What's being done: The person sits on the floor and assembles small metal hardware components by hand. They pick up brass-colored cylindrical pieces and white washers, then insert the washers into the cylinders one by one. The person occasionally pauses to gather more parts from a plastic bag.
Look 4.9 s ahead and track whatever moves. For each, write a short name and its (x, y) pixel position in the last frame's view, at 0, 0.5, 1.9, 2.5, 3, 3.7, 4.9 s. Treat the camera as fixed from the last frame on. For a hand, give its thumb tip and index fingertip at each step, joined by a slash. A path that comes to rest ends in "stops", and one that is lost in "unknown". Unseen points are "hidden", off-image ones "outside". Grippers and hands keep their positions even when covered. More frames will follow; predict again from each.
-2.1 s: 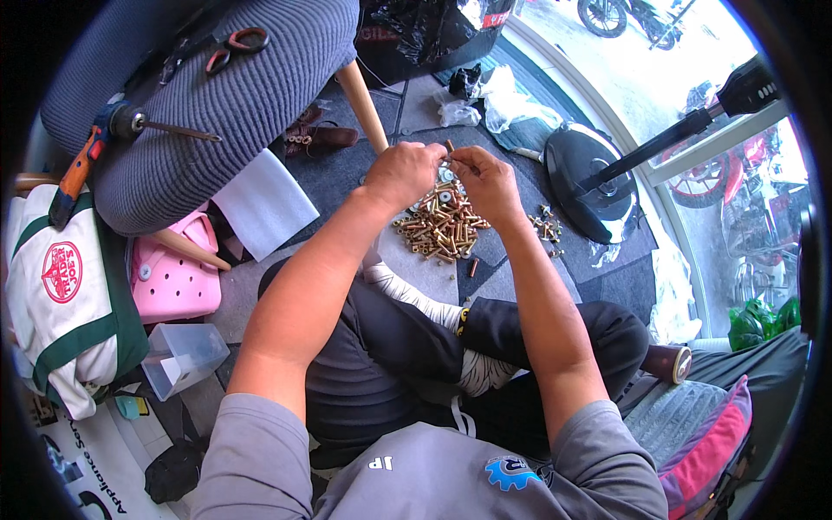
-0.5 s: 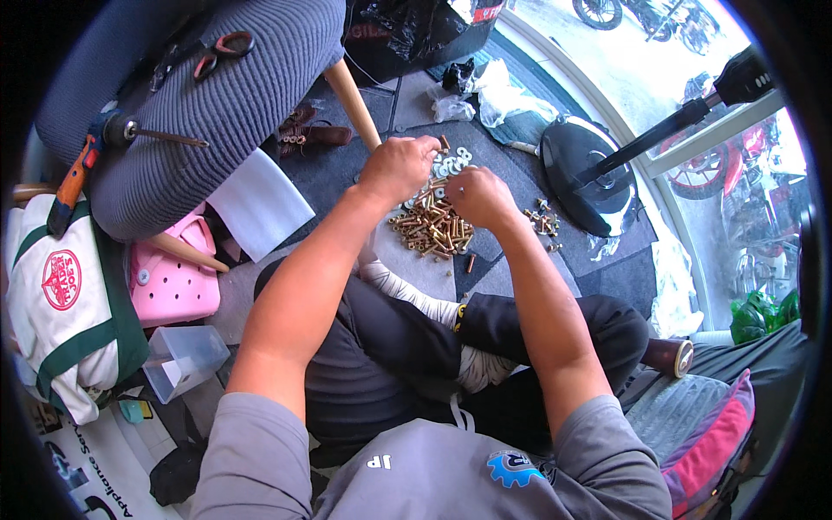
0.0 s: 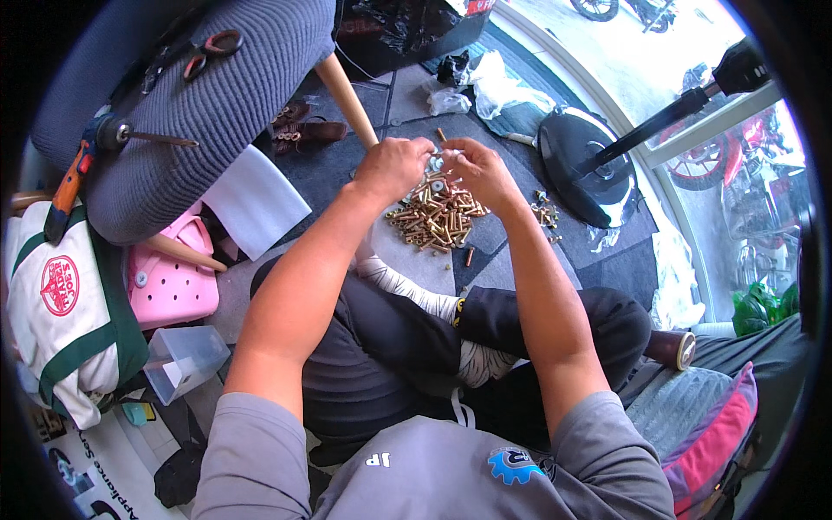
brass bolt: hidden hidden hidden (450, 152) (415, 152) hidden (429, 155)
left hand: (429, 152)/(428, 147) (415, 175)/(413, 162) (445, 189)/(447, 182) (453, 155)/(451, 149) (410, 155)/(414, 153) (393, 169)/(393, 166) (421, 156)/(428, 153)
right hand: (448, 155)/(444, 151) (542, 194)/(543, 193) (478, 178)/(479, 179) (464, 158)/(464, 152) (457, 152)/(451, 148) (442, 260)/(441, 258) (436, 155)/(435, 156)

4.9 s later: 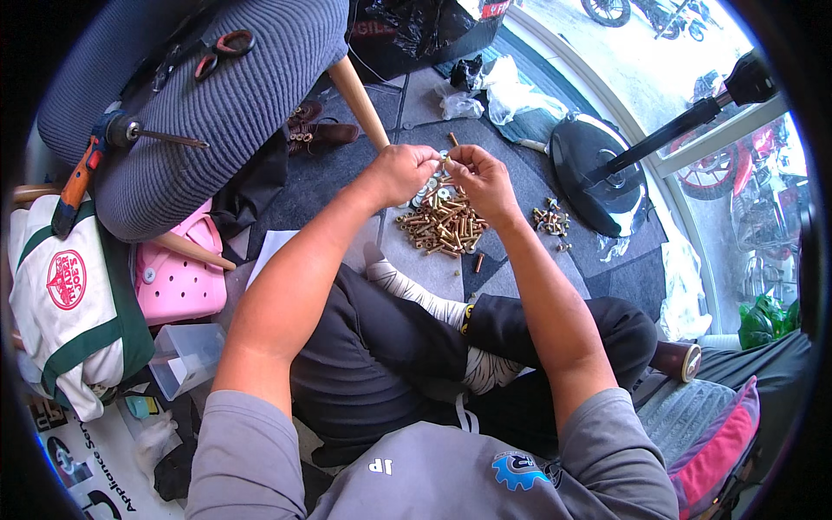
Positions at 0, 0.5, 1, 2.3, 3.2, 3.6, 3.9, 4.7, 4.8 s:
brass bolt: (441, 160) (441, 164) (443, 177) hidden hidden hidden hidden hidden hidden
white washer: hidden hidden hidden hidden (495, 193) (492, 187) (498, 177) (457, 173) (451, 171)
left hand: (434, 161)/(440, 158) (439, 168)/(440, 161) (436, 169)/(437, 162) (438, 188)/(440, 180) (456, 146)/(464, 144) (466, 114)/(466, 113) (453, 122)/(453, 118) (452, 171)/(459, 155) (452, 170)/(459, 160)
right hand: (448, 161)/(447, 161) (465, 173)/(458, 160) (456, 182)/(455, 182) (474, 241)/(476, 236) (498, 191)/(497, 186) (494, 187)/(491, 181) (496, 178)/(497, 171) (451, 183)/(452, 169) (459, 192)/(457, 180)

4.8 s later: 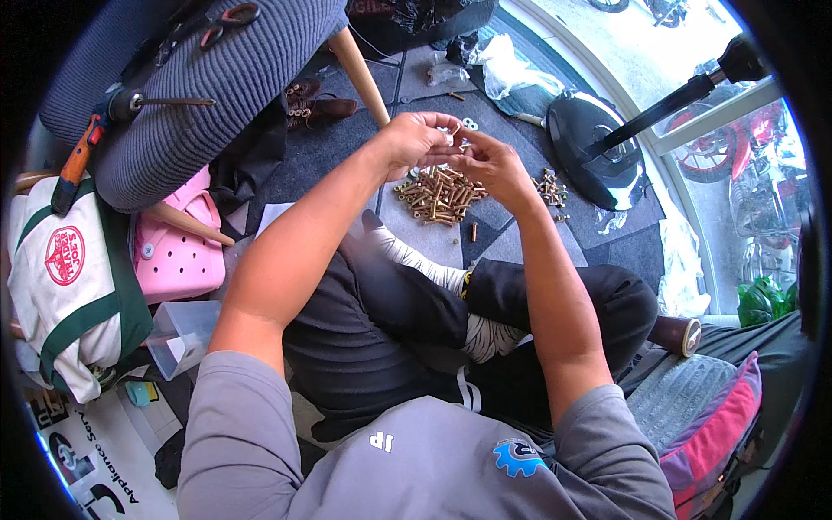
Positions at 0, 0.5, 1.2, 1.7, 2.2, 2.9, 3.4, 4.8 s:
brass bolt: (455, 138) (448, 149) (464, 150) (470, 146) (474, 148) hidden hidden hidden
left hand: (450, 137)/(456, 129) (442, 154)/(448, 151) (455, 153)/(457, 152) (463, 146)/(468, 147) (463, 156)/(467, 149) (458, 146)/(459, 141) (443, 163)/(446, 136) (456, 136)/(457, 135)
right hand: (457, 160)/(455, 148) (465, 209)/(463, 209) (472, 151)/(468, 149) (476, 148)/(476, 146) (477, 149)/(479, 169) (472, 179)/(473, 175) (530, 178)/(538, 181) (477, 150)/(476, 147)

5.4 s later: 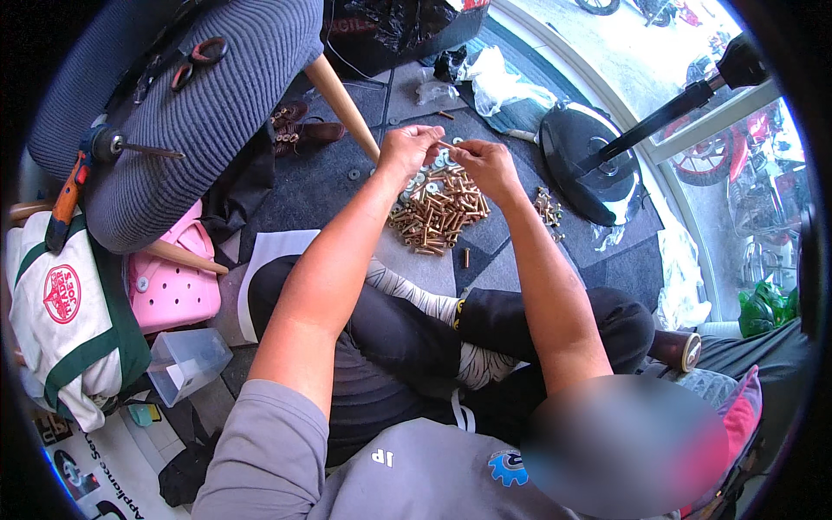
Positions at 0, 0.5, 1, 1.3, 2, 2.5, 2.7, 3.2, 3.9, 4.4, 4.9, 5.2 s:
brass bolt: (445, 144) (442, 145) (427, 149) (413, 156) (382, 171) (413, 163) (413, 166) (415, 167) (409, 172) hidden hidden hidden
left hand: (442, 131)/(440, 135) (445, 133)/(443, 133) (432, 152)/(431, 149) (403, 159)/(402, 154) (380, 173)/(381, 170) (401, 169)/(405, 166) (406, 172)/(408, 169) (408, 176)/(412, 174) (405, 177)/(409, 175) (407, 178)/(413, 175) (415, 181)/(423, 167) (390, 221)/(396, 214)
right hand: (452, 151)/(457, 151) (442, 150)/(451, 150) (431, 184)/(436, 178) (401, 219)/(405, 211) (399, 224)/(397, 216) (427, 158)/(419, 153) (425, 164)/(417, 157) (427, 164)/(421, 161) (453, 132)/(436, 166) (462, 123)/(426, 157) (505, 178)/(505, 174) (536, 178)/(538, 178)

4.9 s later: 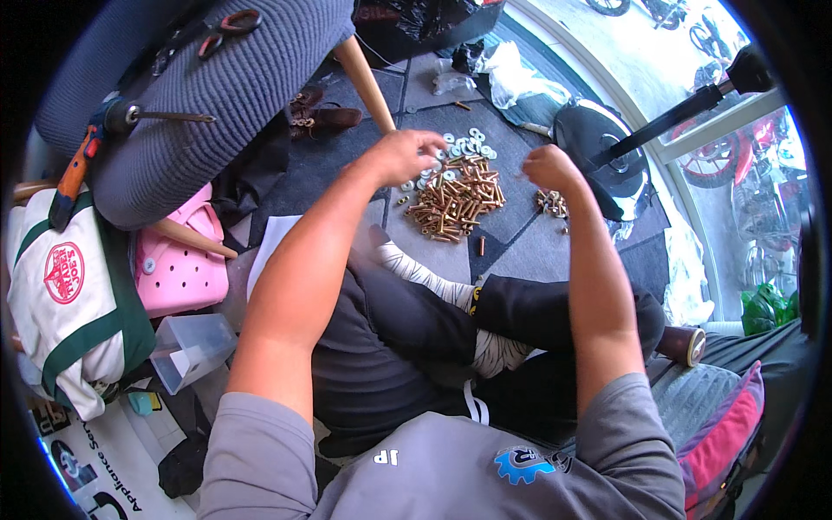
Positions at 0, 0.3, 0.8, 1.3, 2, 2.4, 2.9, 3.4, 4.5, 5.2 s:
brass bolt: hidden hidden hidden hidden (401, 147) (400, 151) (412, 154) (422, 156) hidden hidden
left hand: (433, 168)/(441, 154) (406, 207)/(411, 202) (412, 179)/(411, 171) (386, 175)/(387, 172) (398, 152)/(405, 147) (394, 154)/(407, 159) (411, 162)/(410, 163) (420, 164)/(418, 158) (409, 186)/(415, 169) (404, 184)/(405, 182)
right hand: (520, 169)/(520, 166) (549, 171)/(551, 172) (449, 183)/(447, 181) (432, 169)/(430, 166) (416, 164)/(412, 160) (413, 192)/(411, 190) (420, 159)/(421, 153) (445, 154)/(440, 149) (544, 183)/(547, 177) (441, 203)/(441, 192)

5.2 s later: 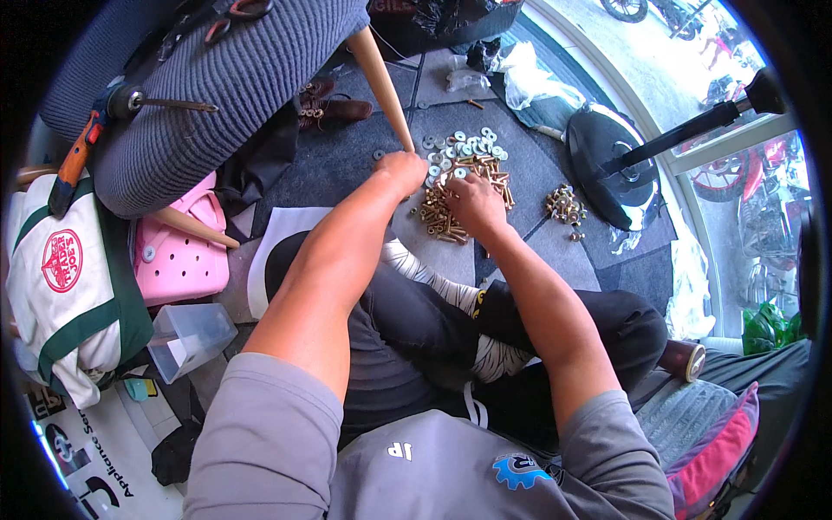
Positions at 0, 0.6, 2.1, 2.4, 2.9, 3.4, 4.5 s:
brass bolt: hidden (455, 155) (439, 167) (464, 170) (468, 169) (471, 172) (489, 158)
left hand: (412, 177)/(413, 174) (449, 157)/(452, 154) (428, 169)/(435, 160) (449, 183)/(457, 176) (447, 182)/(457, 175) (451, 184)/(458, 180) (474, 171)/(484, 167)
right hand: (449, 198)/(449, 187) (453, 162)/(461, 156) (477, 187)/(475, 185) (477, 166)/(470, 156) (478, 169)/(471, 159) (474, 166)/(477, 186) (499, 152)/(495, 166)

